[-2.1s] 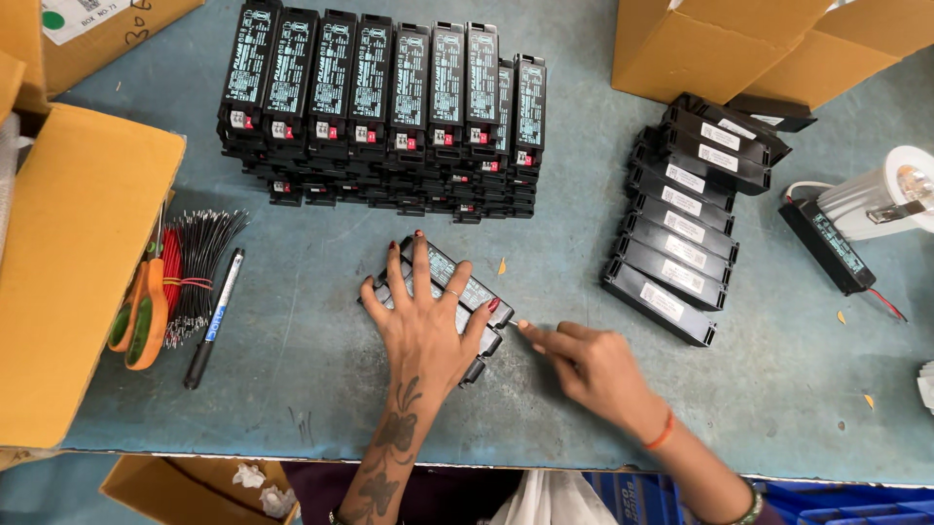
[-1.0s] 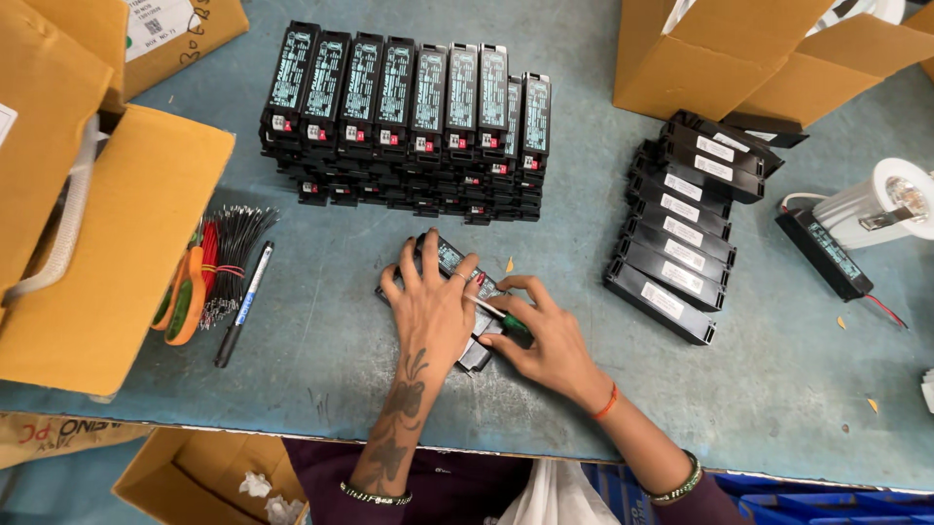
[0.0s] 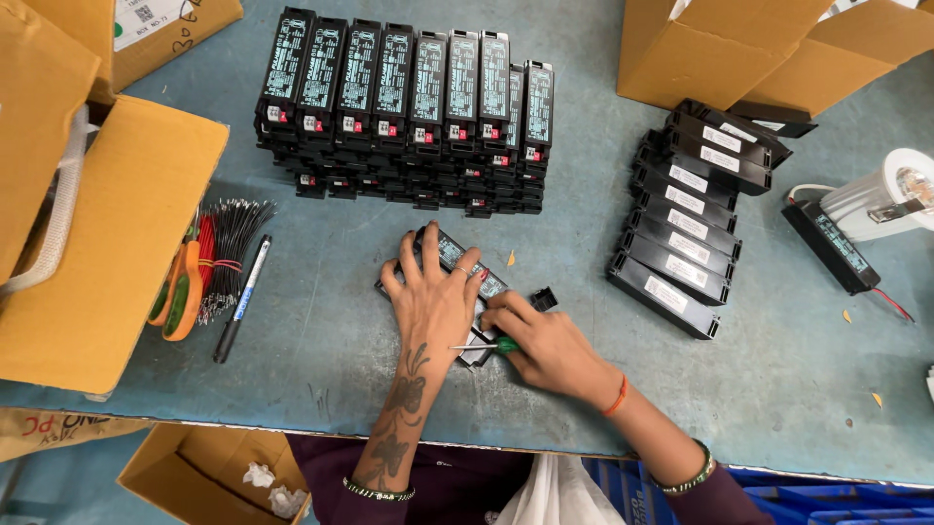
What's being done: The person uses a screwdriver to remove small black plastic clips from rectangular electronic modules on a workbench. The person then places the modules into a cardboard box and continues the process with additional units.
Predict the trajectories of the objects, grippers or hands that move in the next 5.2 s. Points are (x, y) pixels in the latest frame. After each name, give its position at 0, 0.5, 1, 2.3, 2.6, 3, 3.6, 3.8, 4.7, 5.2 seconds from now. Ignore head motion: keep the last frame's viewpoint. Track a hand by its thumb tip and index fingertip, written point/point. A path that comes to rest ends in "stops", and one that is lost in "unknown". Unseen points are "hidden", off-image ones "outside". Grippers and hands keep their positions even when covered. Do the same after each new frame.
green-handled screwdriver: (493, 346) (553, 368) (541, 355) (532, 382) (526, 373) (522, 367) (597, 360) (579, 344) (555, 372) (547, 349)
black rectangular LED driver module: (467, 268) (468, 269) (467, 271) (472, 270) (472, 271) (472, 270) (473, 276) (471, 270) (396, 347) (435, 355)
black rectangular LED driver module: (451, 298) (456, 298) (455, 298) (458, 296) (458, 297) (457, 298) (454, 302) (456, 298) (429, 338) (457, 335)
black rectangular LED driver module: (433, 321) (435, 322) (435, 321) (437, 320) (438, 320) (436, 323) (434, 327) (437, 320) (461, 345) (487, 325)
small black plastic clip: (487, 327) (487, 327) (497, 328) (548, 324) stops
small black plastic clip: (476, 351) (476, 351) (476, 351) (476, 351) (480, 351) (515, 336) (481, 243) stops
small black plastic clip: hidden hidden hidden hidden hidden hidden hidden hidden (461, 401) (512, 363)
small black plastic clip: hidden hidden hidden hidden hidden hidden hidden hidden (426, 391) (483, 373)
small black plastic clip: hidden hidden hidden hidden hidden hidden hidden hidden (393, 402) (462, 398)
left hand: (480, 274)/(474, 252) (479, 275)/(473, 253) (479, 275)/(472, 252) (481, 274)/(475, 251) (480, 274)/(474, 251) (480, 273)/(474, 250) (486, 307)/(477, 250) (450, 363)/(501, 279) (442, 340)/(447, 269) (489, 339)/(478, 279)
right hand: (507, 351)/(488, 325) (548, 374)/(551, 359) (539, 364)/(535, 345) (526, 388)/(520, 366) (520, 387)/(511, 360) (515, 377)/(509, 362) (586, 365)/(589, 355) (575, 350)/(566, 344) (548, 375)/(541, 365) (539, 353)/(532, 347)

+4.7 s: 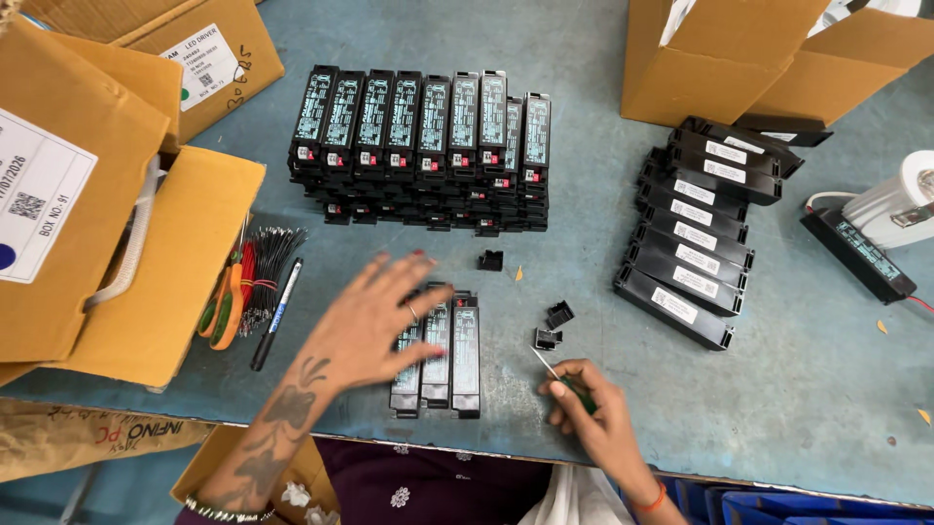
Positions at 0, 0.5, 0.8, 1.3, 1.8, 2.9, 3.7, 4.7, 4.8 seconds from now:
green-handled screwdriver: (563, 382) (552, 358) (534, 362) (550, 345) (568, 388) (564, 356) (546, 391) (529, 422) (529, 419)
black rectangular LED driver module: (407, 354) (445, 363) stops
black rectangular LED driver module: (436, 347) (464, 345) (464, 345) (472, 341) (468, 342) stops
black rectangular LED driver module: (466, 353) (492, 335) (486, 333) (492, 322) stops
small black plastic clip: (466, 404) (516, 371) (511, 373) (521, 355) stops
small black plastic clip: (435, 395) (490, 380) (488, 382) (502, 374) (507, 376) stops
small black plastic clip: (404, 404) (470, 403) (466, 404) (483, 397) stops
left hand: (448, 349)/(451, 285) (494, 349)/(483, 294) (484, 344)/(473, 288) (494, 331)/(471, 280) (522, 336)/(490, 289) stops
right hand: (556, 384)/(550, 376) (544, 362)/(539, 357) (525, 360)/(526, 354) (540, 349)/(541, 339) (567, 404)/(564, 383) (561, 376)/(548, 364) (541, 405)/(529, 384) (535, 442)/(522, 416) (534, 439)/(520, 413)

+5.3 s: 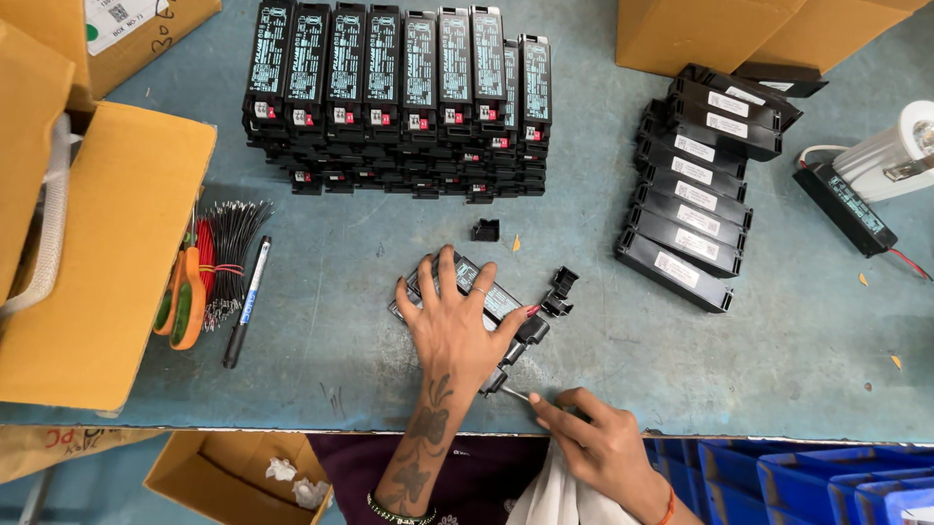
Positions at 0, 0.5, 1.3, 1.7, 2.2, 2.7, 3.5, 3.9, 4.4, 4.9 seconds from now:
green-handled screwdriver: (543, 405) (541, 398) (535, 385) (590, 376) (636, 295) (636, 295) (636, 295) (636, 295) (615, 283) (620, 274)
black rectangular LED driver module: (447, 346) (446, 342) (444, 342) (446, 347) (445, 345) (445, 345) (440, 345) (437, 350) (399, 360) (408, 356)
black rectangular LED driver module: (464, 318) (463, 317) (463, 318) (464, 320) (468, 324) (471, 325) (463, 325) (464, 328) (434, 342) (438, 334)
black rectangular LED driver module: (489, 292) (488, 290) (489, 291) (488, 293) (490, 293) (496, 301) (491, 304) (485, 302) (439, 307) (450, 306)
small black plastic clip: (533, 330) (533, 330) (533, 330) (533, 330) hidden hidden hidden (555, 310) (557, 291) (557, 291)
small black plastic clip: (514, 351) (514, 351) (514, 351) (514, 351) hidden hidden hidden hidden (604, 302) hidden
small black plastic clip: (495, 381) (494, 378) (494, 380) (493, 381) hidden hidden hidden hidden (583, 309) (588, 309)
left hand: (527, 308)/(488, 265) (527, 305)/(488, 262) (526, 307)/(489, 263) (529, 307)/(489, 265) (501, 299)/(500, 272) (504, 305)/(499, 280) (523, 322)/(519, 303) (508, 319)/(508, 297) (487, 345)/(465, 296) (497, 350)/(478, 294)
right hand: (550, 424)/(532, 398) (542, 416)/(519, 389) (546, 413)/(514, 383) (581, 384)/(580, 366) (481, 419)/(485, 360) (518, 383)/(549, 370) (548, 347)/(566, 332) (557, 352)/(547, 321) (619, 294)/(617, 268) (622, 296)/(617, 268)

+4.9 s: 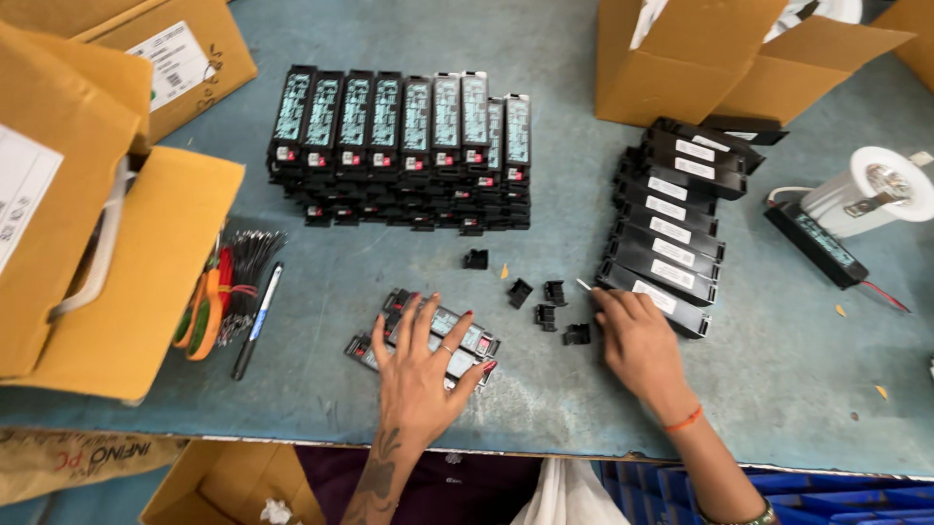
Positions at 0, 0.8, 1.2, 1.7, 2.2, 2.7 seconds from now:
green-handled screwdriver: (600, 299) (601, 303) (597, 309) (563, 342) (539, 361) (535, 362)
black rectangular LED driver module: (442, 324) (446, 320) (460, 317) stops
left hand: (485, 366)/(468, 314) (474, 341)/(435, 291) (494, 343)/(464, 295) (491, 330)/(463, 292) stops
right hand: (602, 319)/(596, 294) (607, 325)/(608, 293) (578, 311)/(587, 283) (573, 352)/(560, 307) (554, 386)/(515, 350) (561, 387)/(517, 351)

